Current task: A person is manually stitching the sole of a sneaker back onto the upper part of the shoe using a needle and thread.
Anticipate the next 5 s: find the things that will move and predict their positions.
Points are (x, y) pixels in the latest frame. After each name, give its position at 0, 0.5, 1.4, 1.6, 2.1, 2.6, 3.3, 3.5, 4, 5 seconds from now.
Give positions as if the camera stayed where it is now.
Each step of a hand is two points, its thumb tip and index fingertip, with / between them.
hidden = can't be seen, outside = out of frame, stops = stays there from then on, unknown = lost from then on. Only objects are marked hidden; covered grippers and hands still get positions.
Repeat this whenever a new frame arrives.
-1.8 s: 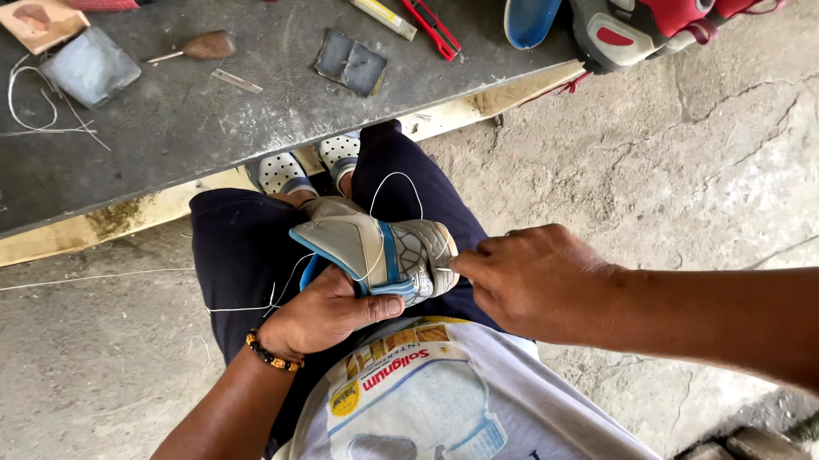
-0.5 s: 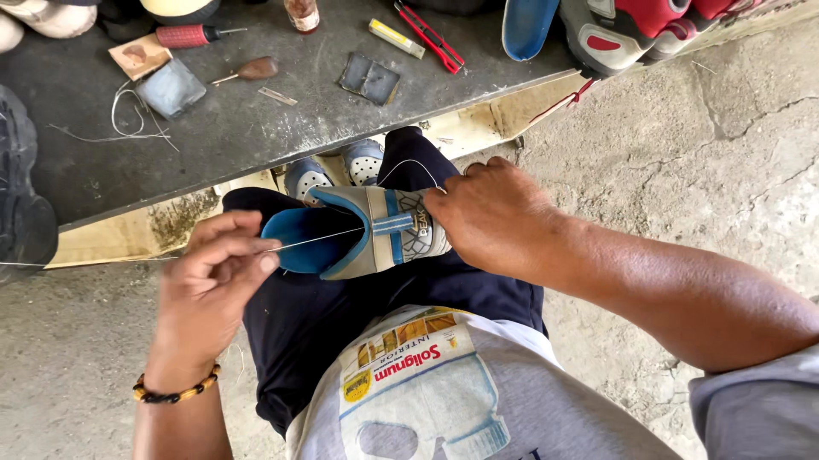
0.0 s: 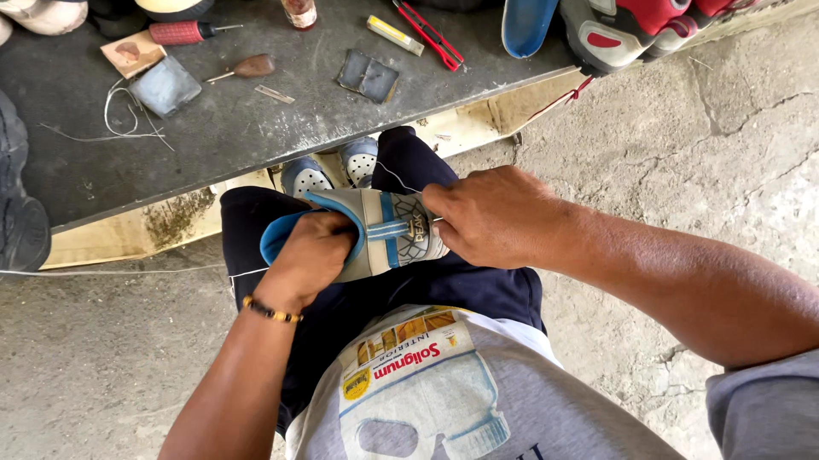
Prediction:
gray and blue sneaker: (374, 234) (374, 238) (365, 234) (361, 238) (351, 234) stops
stitching awl: (438, 221) (438, 225) (511, 193) (449, 211) (443, 204) (449, 203) (453, 205) (448, 214) (450, 204) (441, 213)
long white thread: (243, 273) (238, 275) (462, 208) (242, 268) (256, 251) (277, 248) (304, 243) (311, 240) (234, 259) (234, 263)
left hand: (352, 243)/(373, 232) (370, 234)/(389, 214) (356, 229)/(356, 241) (324, 246)/(320, 252) (236, 249)/(229, 249) (254, 254)/(244, 241) (295, 260)/(294, 241) (304, 258)/(310, 241) (316, 249)/(329, 236) (314, 251)/(326, 244)
right hand: (441, 226)/(441, 209) (440, 233)/(437, 216) (509, 205)/(508, 232) (419, 247)/(452, 230) (460, 206)/(450, 199) (452, 208)/(440, 193) (477, 208)/(459, 200) (467, 214)/(452, 209) (458, 208)/(449, 201) (458, 210)/(449, 207)

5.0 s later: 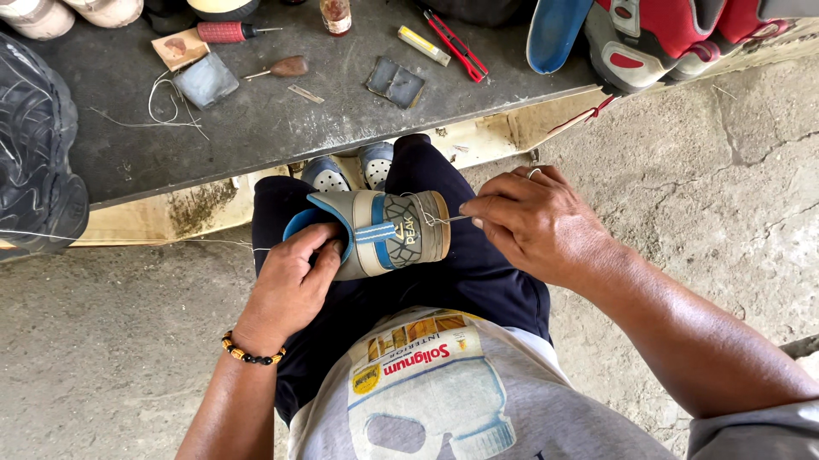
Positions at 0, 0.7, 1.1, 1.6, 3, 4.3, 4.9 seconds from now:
right hand: (477, 215)/(469, 212) (472, 221)/(467, 219) (475, 211)/(468, 210) (479, 211)/(471, 207) (450, 208)/(439, 210) (459, 203)/(453, 207) (470, 200)/(468, 205)

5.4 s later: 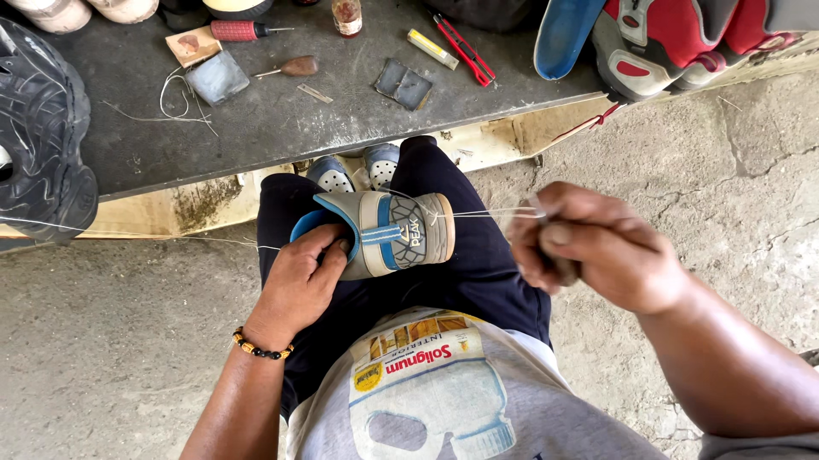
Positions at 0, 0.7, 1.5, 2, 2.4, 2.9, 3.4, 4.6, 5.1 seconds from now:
gray and blue sneaker: (377, 234) (335, 220) (379, 233) stops
stitching awl: (553, 243) (508, 213) (476, 191) (483, 188) (506, 220) (489, 217) (502, 232) (460, 226) (541, 187)
long white thread: (480, 213) (501, 206) (443, 207) (463, 237) (464, 241) (447, 224) (464, 234) (327, 241) (460, 216)
left hand: (343, 245)/(354, 247) (444, 230)/(459, 200) (371, 245)/(345, 261) (410, 248)/(385, 249) (318, 233)/(300, 188) (288, 239)/(284, 234) (281, 234)/(285, 214) (297, 248)/(280, 270) (276, 240)/(240, 234)
right hand: (551, 235)/(524, 242) outside/(811, 339) (463, 211)/(451, 213) (465, 228)/(455, 181) (485, 207)/(466, 208) (460, 242)/(464, 245) (477, 251)/(479, 255) (429, 238)/(468, 232) (505, 206)/(515, 200)

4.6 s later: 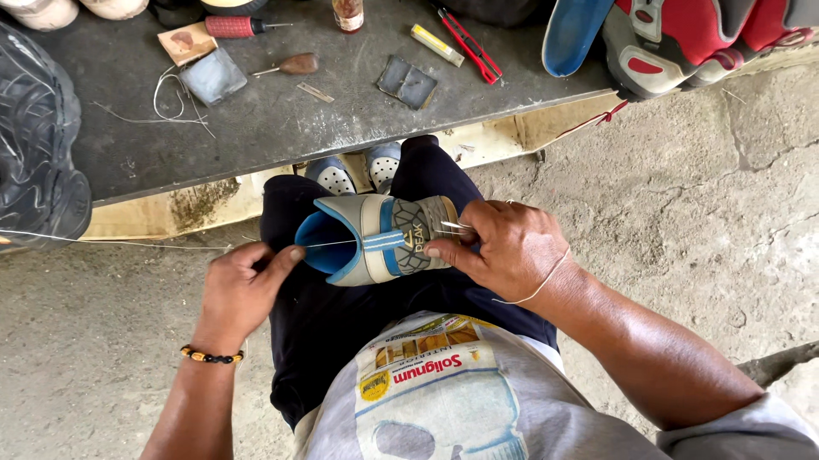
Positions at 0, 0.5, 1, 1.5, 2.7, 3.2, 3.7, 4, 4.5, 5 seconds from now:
gray and blue sneaker: (377, 239) (379, 236) (411, 213) (411, 221) (408, 236) (405, 224) (397, 218) (396, 221) (400, 222) (400, 228)
stitching awl: (463, 230) (545, 188) (498, 219) (500, 223) (473, 235) (470, 229) (472, 215) (478, 211) (466, 210) (466, 218)
long white thread: (326, 244) (463, 218) (302, 198) (311, 197) (305, 203) (303, 196) (288, 196) (230, 217) (329, 227) (268, 235)
left hand: (295, 251)/(278, 273) (273, 244)/(236, 238) (420, 217)/(400, 240) (410, 224)/(406, 243) (416, 248)/(421, 192) (424, 242)/(443, 232) (376, 224)/(377, 215) (342, 210)/(336, 188) (278, 217)/(299, 233) (400, 236)/(412, 230)
right hand: (431, 242)/(471, 236) (509, 208)/(519, 201) (505, 235)/(482, 201) (514, 235)/(490, 212) (507, 239)/(476, 232) (489, 239)/(480, 233) (477, 223)/(484, 215) (486, 214)/(490, 209) (484, 216)/(478, 209) (470, 227)/(470, 208)

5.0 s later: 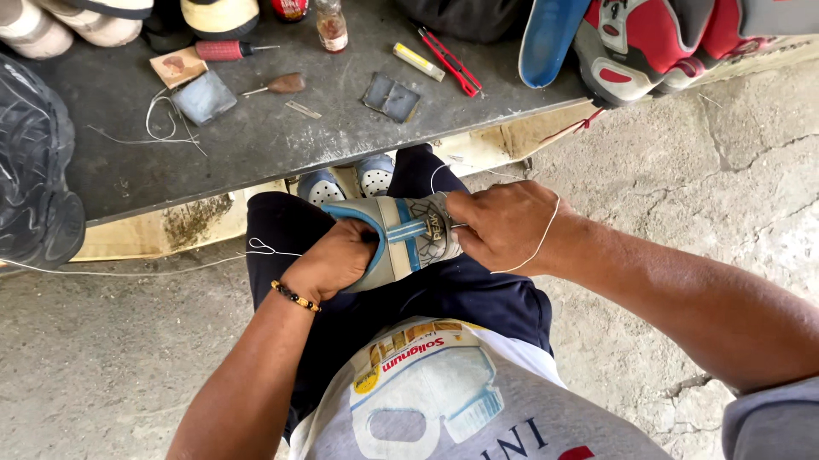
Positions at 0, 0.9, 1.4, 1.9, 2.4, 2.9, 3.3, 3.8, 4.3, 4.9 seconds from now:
gray and blue sneaker: (394, 238) (390, 233) (380, 228) (383, 228) (383, 229) (383, 230) (381, 232) (310, 239) (310, 239) (366, 227)
stitching awl: (457, 226) (490, 235) (463, 214) (483, 216) (464, 205) (472, 212) (479, 226) (608, 307) (525, 259) (481, 233)
long white thread: (266, 249) (276, 249) (310, 229) (462, 234) (462, 234) (464, 230) (461, 233) (479, 236) (490, 303) (448, 224)
left hand: (395, 245)/(407, 240) (382, 226)/(379, 237) (264, 239)/(257, 254) (329, 244)/(344, 231) (350, 240)/(362, 237) (350, 244)/(361, 240) (347, 245)/(357, 242) (449, 236)/(456, 210) (561, 366)/(596, 325) (344, 236)/(331, 249)
right hand: (462, 234)/(460, 216) (480, 257)/(489, 269) (435, 229)/(464, 227) (485, 223)/(474, 211) (466, 207)/(456, 201) (498, 204)/(488, 206) (486, 227)/(474, 229) (623, 312)/(571, 307) (454, 252)/(444, 236) (468, 253)/(463, 238)

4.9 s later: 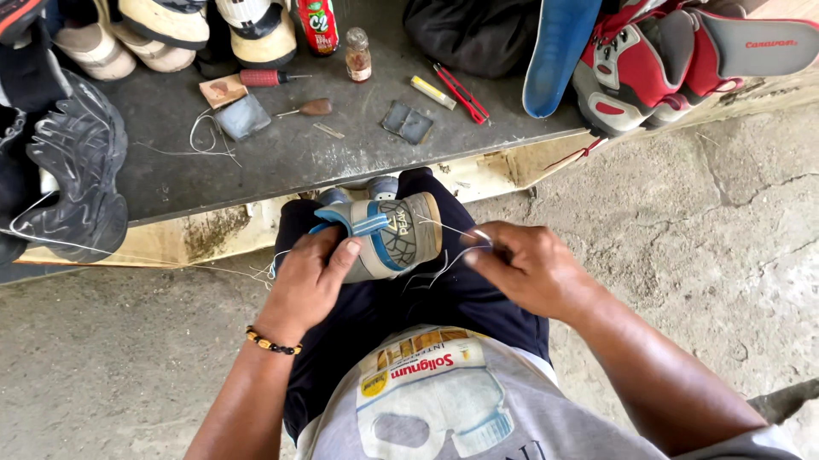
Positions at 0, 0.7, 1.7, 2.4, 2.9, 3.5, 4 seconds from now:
gray and blue sneaker: (379, 235) (380, 238) (372, 239) (390, 243) (399, 291) (396, 286) (399, 246)
stitching awl: (484, 243) (465, 212) (448, 236) (508, 260) (499, 284) (504, 271) (478, 218)
long white thread: (454, 233) (325, 255) (322, 260) (278, 274) (254, 304) stops
left hand: (359, 241)/(345, 256) (323, 256)/(328, 245) (294, 258)/(280, 283) (416, 269)/(390, 264) (413, 380)/(371, 386) (421, 370)/(379, 364) (423, 290)/(431, 261)
right hand: (472, 260)/(467, 247) (447, 226)/(438, 224) (428, 241)/(462, 242) (478, 250)/(470, 254) (482, 294)/(444, 267) (488, 280)/(454, 251) (450, 222)/(438, 209)

